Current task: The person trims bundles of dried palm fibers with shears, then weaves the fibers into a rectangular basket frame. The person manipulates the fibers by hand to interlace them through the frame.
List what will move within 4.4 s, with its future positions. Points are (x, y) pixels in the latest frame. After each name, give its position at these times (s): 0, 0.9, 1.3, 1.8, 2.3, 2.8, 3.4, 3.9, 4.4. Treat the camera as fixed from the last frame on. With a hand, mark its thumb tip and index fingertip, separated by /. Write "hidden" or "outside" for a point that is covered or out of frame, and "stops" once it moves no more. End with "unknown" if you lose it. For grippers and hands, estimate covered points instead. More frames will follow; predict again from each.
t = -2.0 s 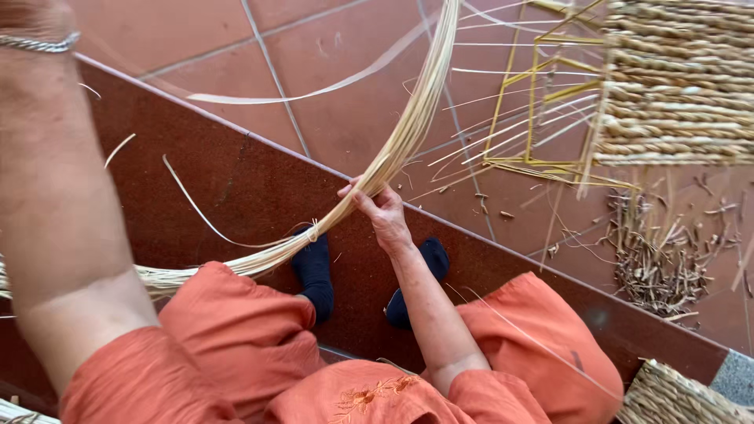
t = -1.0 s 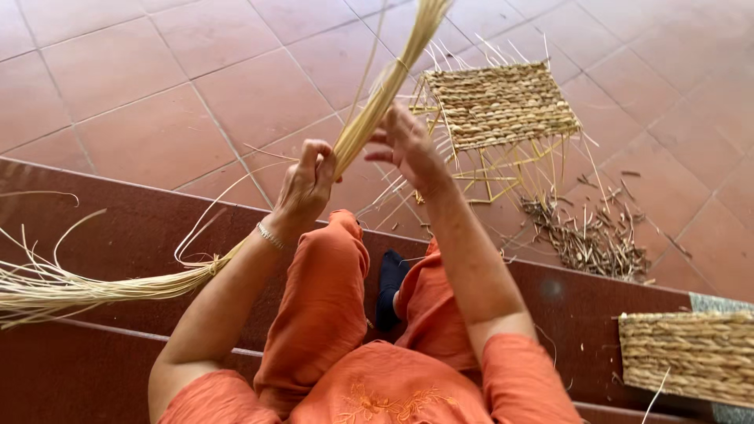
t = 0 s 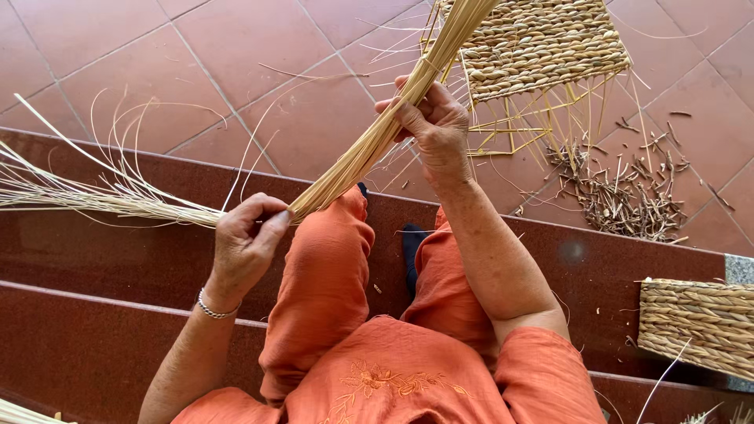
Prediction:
bundle of thin pale fibers: (330, 186) (349, 173) (340, 178) (346, 176) (346, 175) (350, 168) (362, 149) (326, 190) (335, 188)
left hand: (284, 213)/(288, 215) (329, 196)/(336, 169) (312, 201)/(318, 177) (318, 201)/(323, 178) (329, 189)/(338, 167) (352, 162)/(351, 146) (370, 156)/(357, 116) (244, 217)/(242, 213) (284, 231)/(264, 191)
right hand: (399, 100)/(399, 79) (405, 103)/(402, 83) (405, 102)/(399, 82) (403, 106)/(400, 84) (402, 106)/(399, 85) (392, 117)/(387, 89) (416, 91)/(410, 86) (518, 53)/(514, 51) (517, 51)/(509, 50)

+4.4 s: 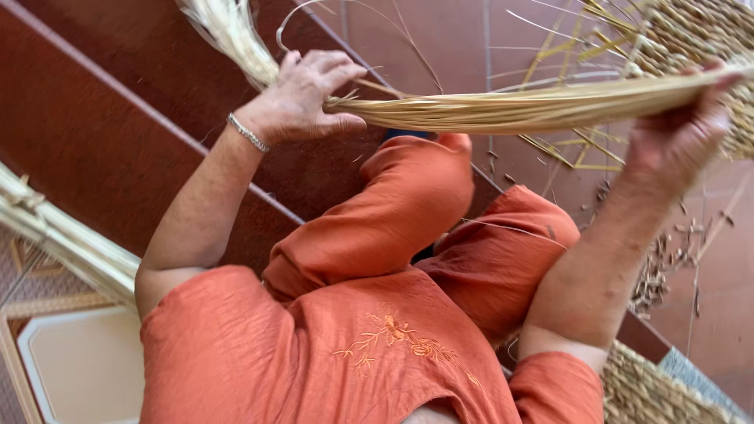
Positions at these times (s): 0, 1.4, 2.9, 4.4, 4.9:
bundle of thin pale fibers: (442, 113) hidden (458, 58) stops
yellow basket frame with woven panel: (697, 59) (697, 59) (728, 103) outside outside
left hand: (362, 127)/(364, 67) outside (629, 30)/(610, 48) unknown
right hand: (732, 81)/(720, 74) (621, 105)/(609, 101) (530, 256)/(552, 251) outside unknown

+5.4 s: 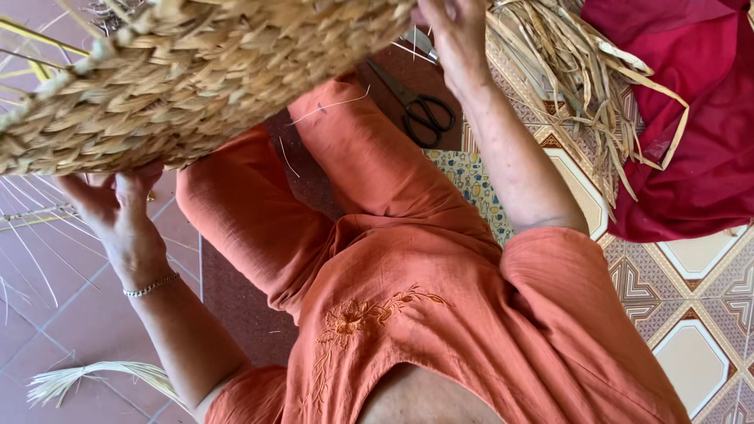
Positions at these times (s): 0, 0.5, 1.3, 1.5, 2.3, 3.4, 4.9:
yellow basket frame with woven panel: (218, 82) (279, 80) (270, 39) (277, 36) (278, 49) (376, 35) (368, 49)
black scissors: (418, 112) (418, 112) (494, 84) (519, 80) stops
knife with wooden handle: (422, 45) (422, 45) (501, 47) hidden hidden hidden (507, 56)
bundle of thick dried stalks: (565, 65) (565, 65) (565, 65) (565, 65) (565, 65) (565, 65) (596, 139)
left hand: (103, 178)/(60, 157) (78, 158)/(122, 144) (111, 120)/(131, 109) (132, 116)/(143, 104) (153, 148)/(171, 115) (245, 110)/(242, 109) (419, 140)/(417, 133)
right hand: outside (433, 96)/(455, 48) (505, 83)/(519, 58) (447, 62)/(474, 10) outside (501, 27)/(504, 18) (553, 128)/(564, 119)

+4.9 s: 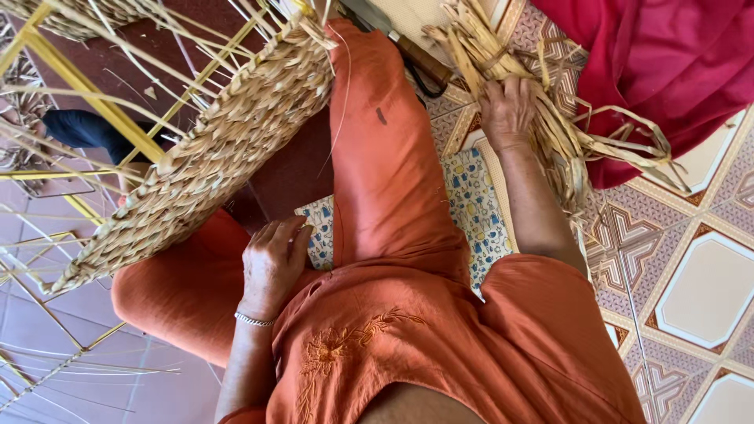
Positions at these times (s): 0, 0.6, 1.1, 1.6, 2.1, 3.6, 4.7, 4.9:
yellow basket frame with woven panel: (212, 159) (212, 159) (212, 159) (167, 194) (125, 236) (128, 233) (115, 245) (124, 235)
bundle of thick dried stalks: (524, 106) (429, 119) stops
single flat dried stalk: hidden (497, 88) (195, 283) (123, 226) (139, 213) (49, 289) (25, 301) (42, 292)
left hand: (307, 228)/(301, 220) (233, 260)/(229, 254) (50, 304)/(51, 292) (33, 266)/(53, 245) (45, 287)/(60, 281) (28, 307)/(7, 302) (29, 307)/outside (31, 311)/outside
right hand: (480, 99)/(487, 86) (491, 87)/(506, 71) (172, 276)/(166, 274) (40, 291)/(52, 294) (91, 271)/(68, 266) (44, 270)/(20, 257) (22, 290)/(23, 284) (31, 257)/outside

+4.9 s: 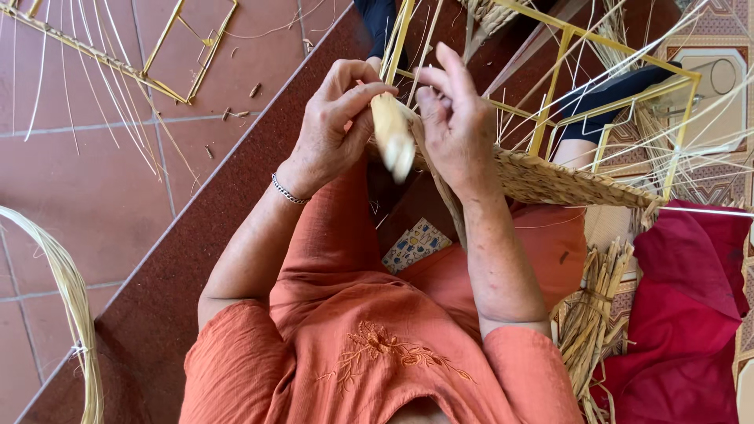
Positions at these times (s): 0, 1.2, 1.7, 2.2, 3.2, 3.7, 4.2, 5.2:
yellow basket frame with woven panel: (512, 174) (524, 178) (521, 179) (527, 176) (526, 168) (529, 171) (522, 171) (531, 178)
single flat dried stalk: (401, 112) (417, 121) (416, 131) (438, 139) (439, 131) (430, 121) (432, 127) (446, 144)
left hand: (383, 111)/(388, 85) (415, 88)/(405, 76) (413, 93)/(408, 60) (413, 144)/(441, 118) (424, 146)/(422, 136) (423, 136)/(414, 126) (421, 139)/(419, 131) (443, 142)/(448, 130)
right hand: (426, 93)/(442, 60) (450, 141)/(466, 150) (462, 183)/(469, 160) (491, 145)/(503, 135) (456, 121)/(492, 120) (434, 181)/(447, 160) (455, 116)/(475, 129) (519, 143)/(487, 139)

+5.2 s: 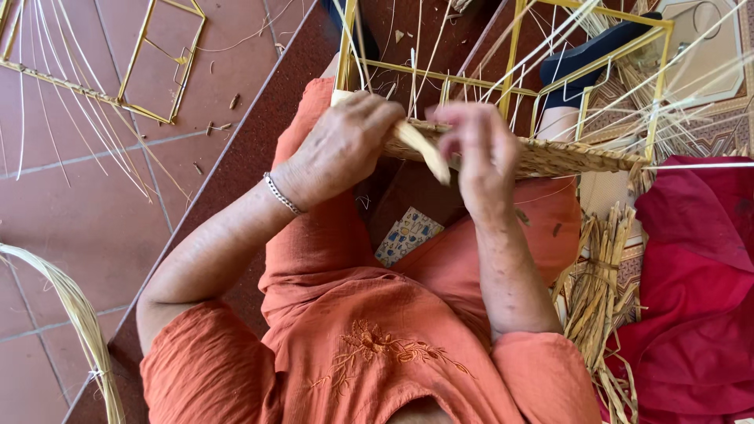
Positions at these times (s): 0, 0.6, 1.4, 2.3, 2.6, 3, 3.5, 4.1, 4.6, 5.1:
single flat dried stalk: (401, 127) (420, 102) (423, 123) (450, 128) (456, 137) (443, 124) (449, 132) (437, 123) (464, 117) (471, 122)
left hand: (398, 126)/(399, 112) (402, 122)/(405, 91) (418, 89)/(399, 80) (440, 159)/(433, 128) (431, 129)/(446, 100) (422, 140)/(424, 129) (436, 98)/(434, 71) (420, 59)/(436, 48) (454, 122)/(449, 114) (458, 140)/(467, 120)
right hand: (473, 115)/(444, 117) (412, 136)/(411, 126) (441, 136)/(447, 136) (497, 102)/(497, 110) (496, 134)/(496, 140) (453, 111)/(483, 116) (473, 163)/(487, 138) (479, 131)/(483, 128) (477, 138)/(486, 114) (469, 144)/(468, 136)

